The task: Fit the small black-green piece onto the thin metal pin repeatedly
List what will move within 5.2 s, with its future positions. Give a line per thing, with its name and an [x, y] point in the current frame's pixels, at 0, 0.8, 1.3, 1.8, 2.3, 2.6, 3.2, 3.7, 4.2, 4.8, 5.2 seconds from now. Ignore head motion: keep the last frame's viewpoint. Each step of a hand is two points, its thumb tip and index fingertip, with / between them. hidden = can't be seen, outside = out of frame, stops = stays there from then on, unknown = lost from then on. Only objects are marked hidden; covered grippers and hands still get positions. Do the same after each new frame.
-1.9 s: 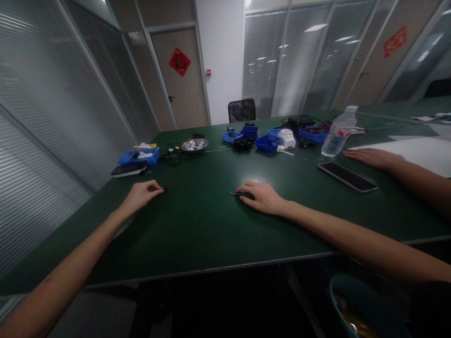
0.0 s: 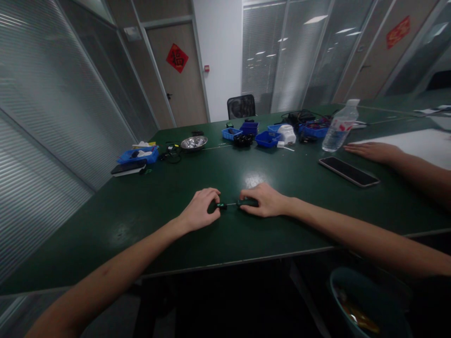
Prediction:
tiny green circuit piece: [221, 205] [222, 205] [222, 204] [222, 205] [224, 205] [226, 205] [226, 204] [226, 204] [232, 218] stops

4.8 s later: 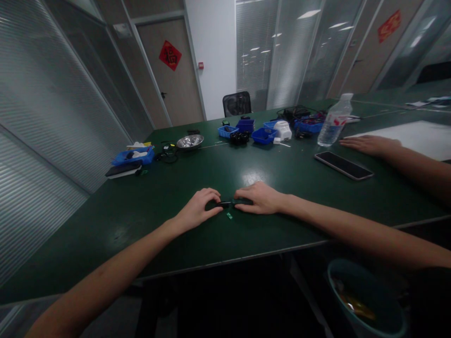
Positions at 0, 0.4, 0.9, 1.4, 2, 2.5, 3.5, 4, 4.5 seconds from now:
small screwdriver with dark green handle: [240, 202] [241, 201] [243, 202] [246, 193] [243, 195] stops
small black plastic part: [216, 205] [216, 205] [216, 205] [220, 223] [121, 191] [103, 197] [107, 197] stops
left hand: [222, 210]/[220, 206] [222, 210]/[220, 206] [221, 209]/[220, 206] [224, 228]/[230, 222] [128, 194]/[124, 192] [100, 201]/[102, 197] [95, 193]/[92, 193] [97, 194]/[95, 193] [102, 192]/[98, 189]
right hand: [237, 208]/[237, 202] [238, 208]/[237, 202] [241, 209]/[240, 204] [242, 199]/[243, 196] stops

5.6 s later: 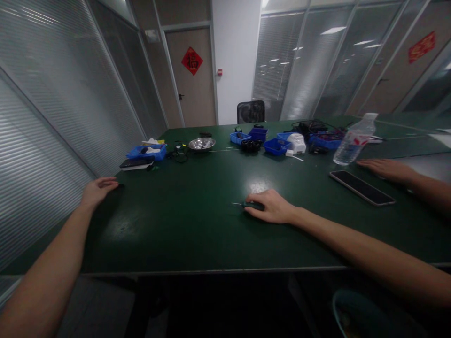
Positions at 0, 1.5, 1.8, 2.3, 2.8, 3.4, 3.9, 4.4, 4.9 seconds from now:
small black plastic part: [120, 187] hidden [121, 185] [127, 183] [133, 180] [160, 179] [123, 179] [119, 181] hidden

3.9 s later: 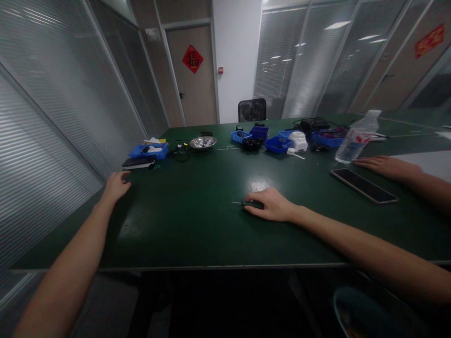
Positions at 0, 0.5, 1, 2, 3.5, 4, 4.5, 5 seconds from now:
small black plastic part: [126, 177] [122, 179] hidden hidden [116, 181] [176, 175] [224, 210] [222, 210]
left hand: [131, 182]/[130, 174] [127, 183]/[124, 178] [124, 184]/[124, 186] [123, 180]/[121, 184] [126, 181]/[119, 186] [180, 178]/[178, 175] [232, 216]/[233, 210] [227, 215]/[228, 211]

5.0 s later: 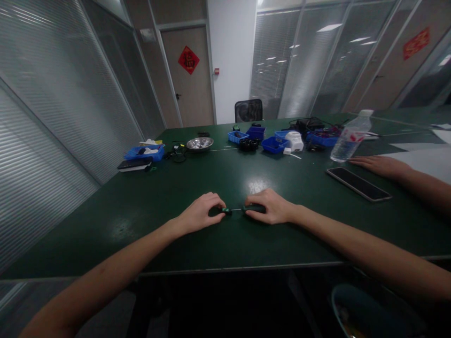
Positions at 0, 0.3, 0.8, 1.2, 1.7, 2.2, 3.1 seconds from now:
small screwdriver with dark green handle: [252, 208] [252, 209] [250, 209] [248, 211] [246, 214] [245, 203] [248, 197]
small black plastic part: [219, 211] [219, 211] [219, 210] [220, 211] [221, 212] [223, 211] [207, 207]
left hand: [225, 216]/[226, 212] [225, 216]/[226, 212] [225, 215]/[227, 212] [226, 216]/[227, 213] [229, 219]/[229, 215] [228, 219]/[228, 204] [211, 211]/[213, 207]
right hand: [248, 215]/[248, 211] [249, 215]/[248, 211] [247, 216]/[245, 210] [246, 218]/[243, 212] [242, 221]/[239, 213] [241, 208]/[241, 203] [243, 200]/[245, 197]

